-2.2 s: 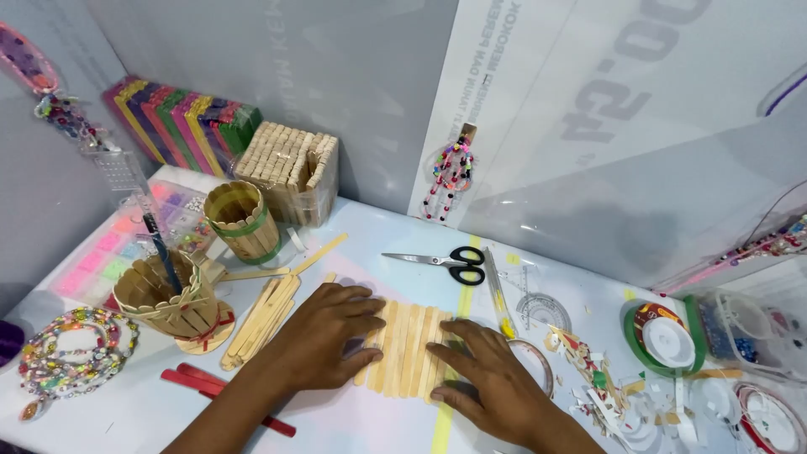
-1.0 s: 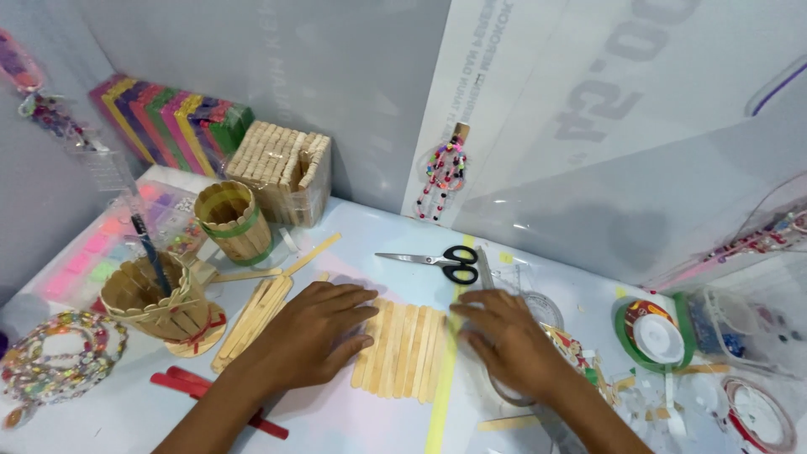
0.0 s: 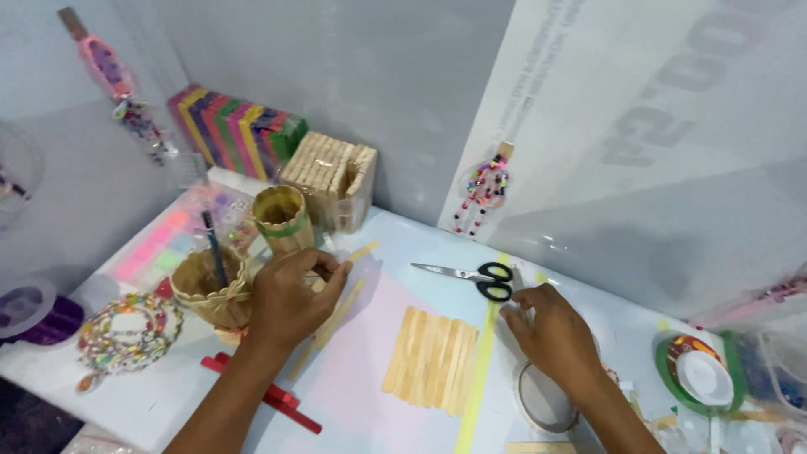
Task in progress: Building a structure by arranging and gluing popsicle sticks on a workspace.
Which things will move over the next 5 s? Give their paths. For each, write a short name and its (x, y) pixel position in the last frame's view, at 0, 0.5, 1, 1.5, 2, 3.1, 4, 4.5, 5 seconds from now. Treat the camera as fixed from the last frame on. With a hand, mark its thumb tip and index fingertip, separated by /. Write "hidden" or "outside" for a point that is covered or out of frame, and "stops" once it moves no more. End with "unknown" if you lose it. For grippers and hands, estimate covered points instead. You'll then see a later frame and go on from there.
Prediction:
clear plastic ruler: (198, 199) (201, 198) (204, 198) (206, 197) (158, 166) (460, 296) (451, 303) stops
left hand: (345, 265)/(333, 272) (361, 271)/(351, 275) (364, 294)/(360, 294) (211, 194)/(176, 162) (132, 103)/(153, 127) (420, 283)/(423, 281) (408, 290)/(421, 293) stops
right hand: (509, 312)/(517, 302) (560, 298)/(553, 293) (552, 308)/(571, 287) (565, 309)/(577, 302) (558, 308)/(579, 299) (521, 310)/(509, 310) (504, 319)/(494, 318) stops

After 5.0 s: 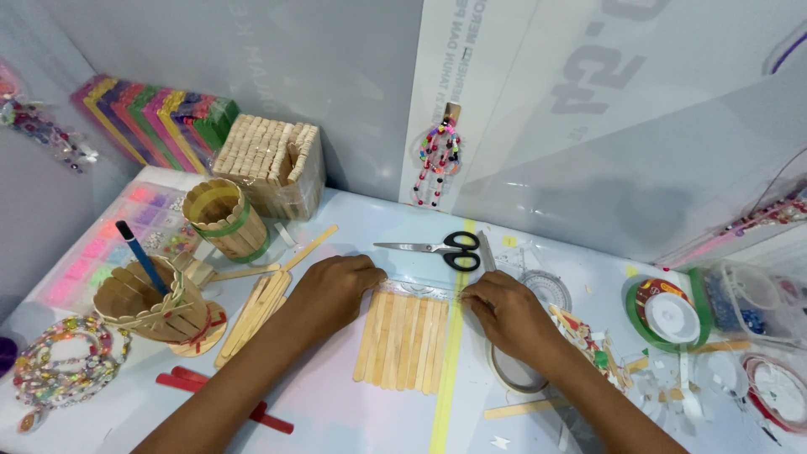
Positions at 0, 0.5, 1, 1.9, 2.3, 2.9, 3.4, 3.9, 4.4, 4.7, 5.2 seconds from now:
clear plastic ruler: (420, 288) (442, 258) (493, 286) hidden hidden hidden hidden hidden hidden hidden hidden
left hand: (368, 281)/(382, 284) (384, 278)/(398, 256) (397, 343)/(406, 316) (399, 350)/(405, 339) (399, 355)/(402, 345) (399, 356)/(400, 347) (399, 357)/(412, 339) (400, 358)/(402, 341) (406, 360)/(411, 335) (403, 360)/(407, 333) (400, 355)/(396, 331)
right hand: (471, 297)/(464, 298) (501, 286)/(491, 280) (553, 328)/(545, 320) (456, 372)/(435, 350) (450, 354)/(413, 341) (451, 353)/(413, 337) (455, 355)/(413, 337) (455, 355)/(415, 339) (451, 356)/(413, 338) (450, 356)/(416, 341) (443, 355)/(409, 337)

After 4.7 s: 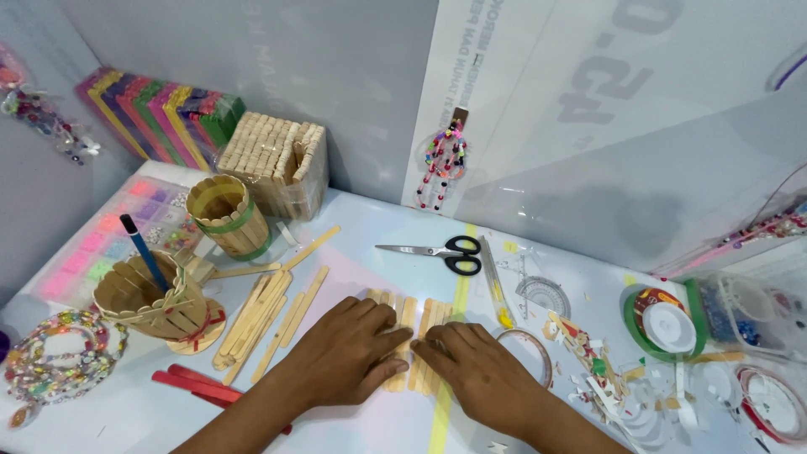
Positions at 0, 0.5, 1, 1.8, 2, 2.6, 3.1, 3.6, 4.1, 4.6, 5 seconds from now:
left hand: (404, 363)/(408, 337) (400, 358)/(397, 334) (401, 358)/(398, 333) (387, 340)/(390, 320) (388, 357)/(397, 326) (389, 360)/(397, 326) (389, 359)/(396, 327) (370, 333)/(375, 303) (393, 364)/(401, 348) stops
right hand: (450, 361)/(417, 345) (443, 359)/(410, 340) (453, 360)/(414, 341) (433, 365)/(427, 327) (425, 375)/(418, 337) (414, 389)/(405, 352) (402, 393)/(396, 348) (428, 378)/(419, 339) (420, 391)/(409, 346) (422, 395)/(413, 349) (422, 388)/(416, 343)

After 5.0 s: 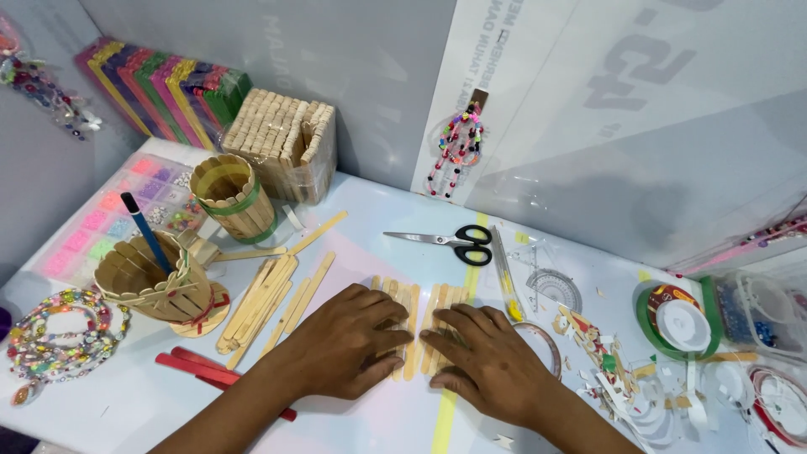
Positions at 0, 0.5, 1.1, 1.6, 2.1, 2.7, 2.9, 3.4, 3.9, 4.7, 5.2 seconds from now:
yellow utility knife: (506, 272) (506, 272) (506, 272) (506, 272) (506, 272) (506, 272) (506, 272) (506, 272) (514, 261) (475, 324) (481, 316)
row of popsicle sticks: (415, 329) (416, 330) (417, 331) (416, 331) (423, 345) stops
wooden popsicle stick: hidden hidden hidden (412, 322) (396, 322) (439, 301) (431, 289) (415, 301) (416, 305) (412, 311) (413, 316)
left hand: (401, 360)/(407, 343) (407, 369)/(416, 346) (410, 373)/(407, 353) (408, 380)/(406, 356) (404, 309)/(406, 300) (439, 286)/(438, 288) (429, 275)/(425, 269) (413, 283)/(415, 246) (415, 288)/(416, 259) (413, 291)/(425, 260) (415, 296)/(430, 264)
right hand: (430, 380)/(425, 335) (431, 384)/(423, 337) (435, 355)/(433, 317) (429, 290)/(409, 285) (438, 271)/(433, 273) (483, 308)/(471, 299) (499, 390)/(494, 377) (515, 312)/(516, 290) (520, 274)/(518, 255) (479, 325)/(463, 286) (489, 315)/(472, 280)

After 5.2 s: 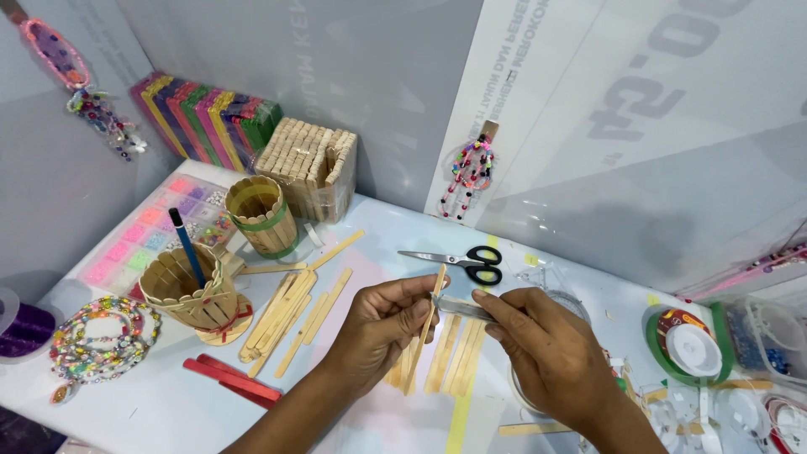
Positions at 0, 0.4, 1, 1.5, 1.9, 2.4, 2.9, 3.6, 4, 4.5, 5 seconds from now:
yellow utility knife: (489, 315) (494, 312) (510, 307) (561, 294) (535, 315) (535, 313) (531, 308) (519, 318) (529, 309) (534, 313) (508, 321)
wooden popsicle stick: (425, 327) (427, 334) (430, 343) (452, 354) (462, 360) (463, 366) (453, 355) (448, 356) (450, 373) (450, 338) (434, 311)
left hand: (428, 308)/(442, 278) (430, 316)/(447, 282) (434, 324)/(452, 291) (454, 337)/(460, 312) (471, 348)/(475, 324) (472, 353)/(477, 314) (457, 337)/(461, 295) (453, 341)/(464, 295) (453, 359)/(470, 316) (448, 323)/(443, 274) (429, 301)/(413, 256)
right hand: (497, 326)/(481, 291) (505, 323)/(490, 288) (517, 318)/(502, 283) (559, 308)/(540, 274) (494, 322)/(491, 325) (489, 321)/(490, 330) (530, 312)/(498, 284) (502, 327)/(494, 294) (511, 317)/(504, 287) (518, 322)/(500, 295) (503, 317)/(475, 309)

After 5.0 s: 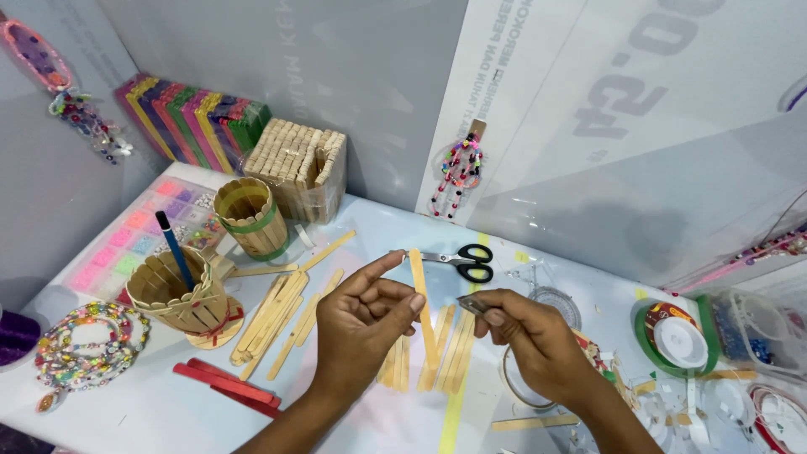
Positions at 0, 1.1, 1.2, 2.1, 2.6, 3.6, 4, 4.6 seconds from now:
yellow utility knife: (492, 317) (480, 304) (482, 301) (507, 286) (510, 284) (494, 284) (502, 275) (506, 314)
wooden popsicle stick: (424, 309) (407, 292) (407, 292) (302, 291) hidden hidden hidden hidden
wooden popsicle stick: (319, 306) (319, 306) (319, 306) (319, 306) (321, 300) (389, 306) (431, 317) (430, 339)
left hand: (419, 299)/(402, 255) (402, 285)/(383, 247) (402, 284)/(383, 248) (301, 284)/(299, 258) (308, 300)/(303, 306) (397, 299)/(385, 246) (439, 311)/(432, 260) (458, 303)/(451, 252)
right hand: (492, 313)/(465, 306) (480, 312)/(461, 276) (483, 312)/(464, 272) (510, 314)/(495, 265) (513, 310)/(495, 265) (467, 298)/(460, 293) (464, 288)/(469, 292) (508, 325)/(486, 302)

